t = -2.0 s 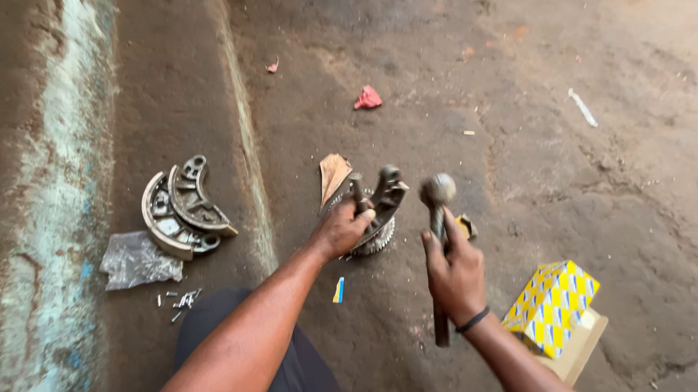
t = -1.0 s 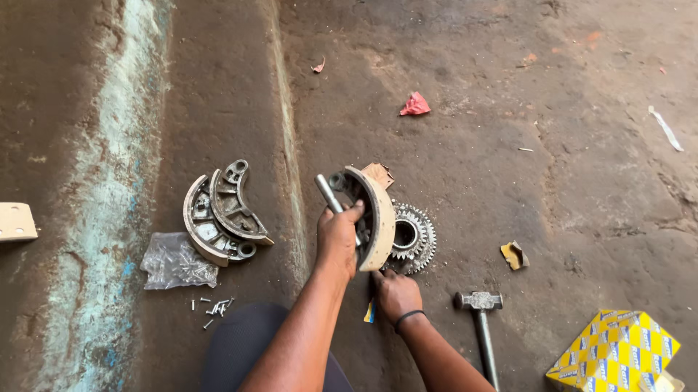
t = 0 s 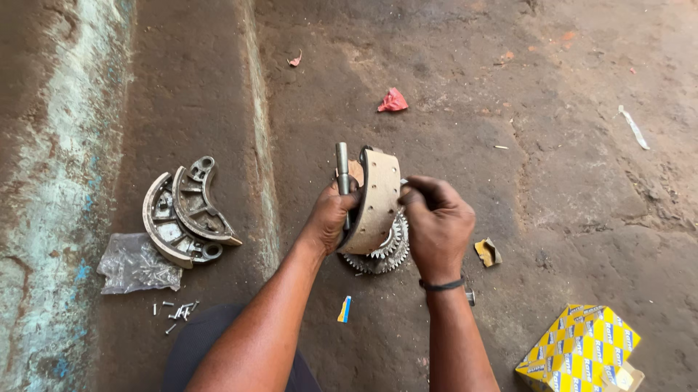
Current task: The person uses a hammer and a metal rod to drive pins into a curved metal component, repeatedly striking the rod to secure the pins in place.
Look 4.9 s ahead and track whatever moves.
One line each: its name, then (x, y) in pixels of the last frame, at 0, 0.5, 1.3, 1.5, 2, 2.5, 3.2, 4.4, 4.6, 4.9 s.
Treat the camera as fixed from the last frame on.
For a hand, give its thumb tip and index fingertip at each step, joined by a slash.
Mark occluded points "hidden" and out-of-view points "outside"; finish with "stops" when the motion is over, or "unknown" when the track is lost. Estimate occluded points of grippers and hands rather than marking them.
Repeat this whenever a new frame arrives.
metal punch rod: (344, 177) (353, 177) (366, 181) (381, 185) (402, 205) (354, 205) (321, 203) (323, 201) (324, 200) (294, 196)
curved metal brake shoe with tan lining: (374, 201) (382, 203) (388, 202) (402, 206) (389, 239) (385, 238) (377, 239) (394, 241) (394, 236) (371, 221)
left hand: (368, 186)/(359, 186) (373, 199)/(371, 192) (384, 200)/(378, 197) (389, 209)/(384, 197) (395, 220)/(398, 223) (362, 210)/(357, 203) (325, 202)/(327, 200) (321, 189)/(328, 194) (319, 187)/(328, 196) (281, 183)/(297, 190)
right hand: (409, 189)/(407, 180) (392, 205)/(394, 200) (398, 213)/(403, 206) (397, 233)/(410, 221) (402, 240)/(402, 233) (390, 248)/(391, 240) (376, 250)/(386, 242) (397, 243)/(402, 246) (402, 241)/(409, 242) (411, 255)/(403, 246)

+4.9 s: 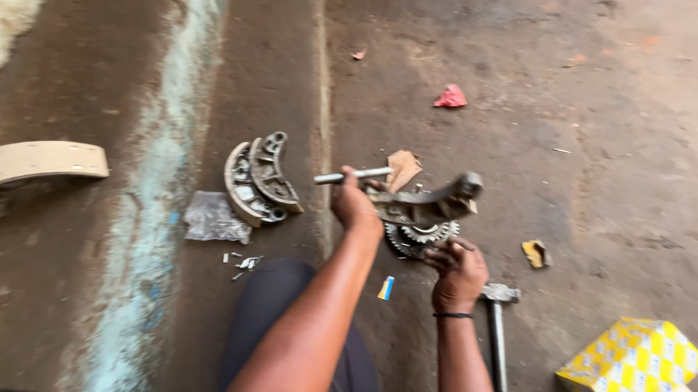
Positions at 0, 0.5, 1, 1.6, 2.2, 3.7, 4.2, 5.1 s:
metal punch rod: (353, 175) (356, 175) (355, 174) (360, 180) (358, 185) (368, 177) (367, 179) (434, 196)
curved metal brake shoe with tan lining: (423, 206) (424, 208) (423, 206) (425, 213) (422, 212) (429, 225) (427, 225) (451, 226)
left hand: (343, 162)/(356, 170) (347, 166)/(357, 171) (348, 164)/(359, 170) (351, 171)/(362, 177) (349, 177)/(362, 182) (370, 171)/(375, 177) (369, 172)/(374, 178) (447, 213)/(435, 209)
right hand: (460, 241)/(452, 233) (398, 264)/(396, 240) (398, 252)/(399, 238) (464, 228)/(459, 224) (454, 231)/(452, 229) (439, 235)/(432, 237) (434, 233)/(428, 236) (446, 232)/(458, 210)

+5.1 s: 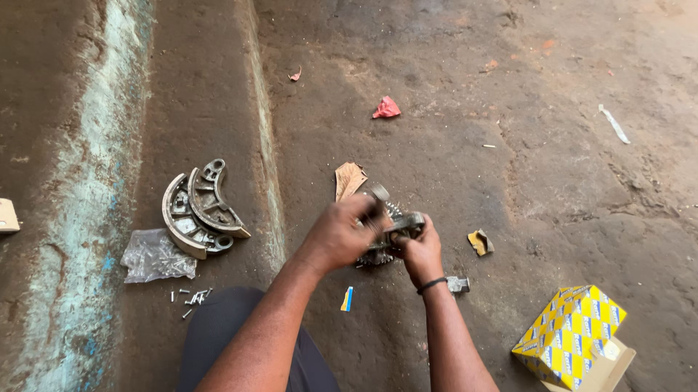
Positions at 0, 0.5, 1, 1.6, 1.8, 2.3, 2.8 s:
steel hammer: (458, 286) (458, 286) (458, 286) (449, 300) (451, 294) (368, 220) (558, 117)
metal punch rod: (374, 204) (380, 213) (385, 218) (390, 216) (389, 217) (393, 217) (395, 217)
left hand: (387, 218)/(377, 216) (390, 224)/(379, 216) (391, 237)/(379, 225) (394, 237)/(384, 225) (394, 236)/(384, 225) (395, 238)/(389, 227) (395, 236)/(391, 225)
right hand: (396, 236)/(404, 214) (391, 230)/(399, 208) (391, 232)/(398, 209) (438, 294)/(463, 296) (446, 283)/(461, 287) (418, 221)/(425, 194) (530, 179)/(527, 173)

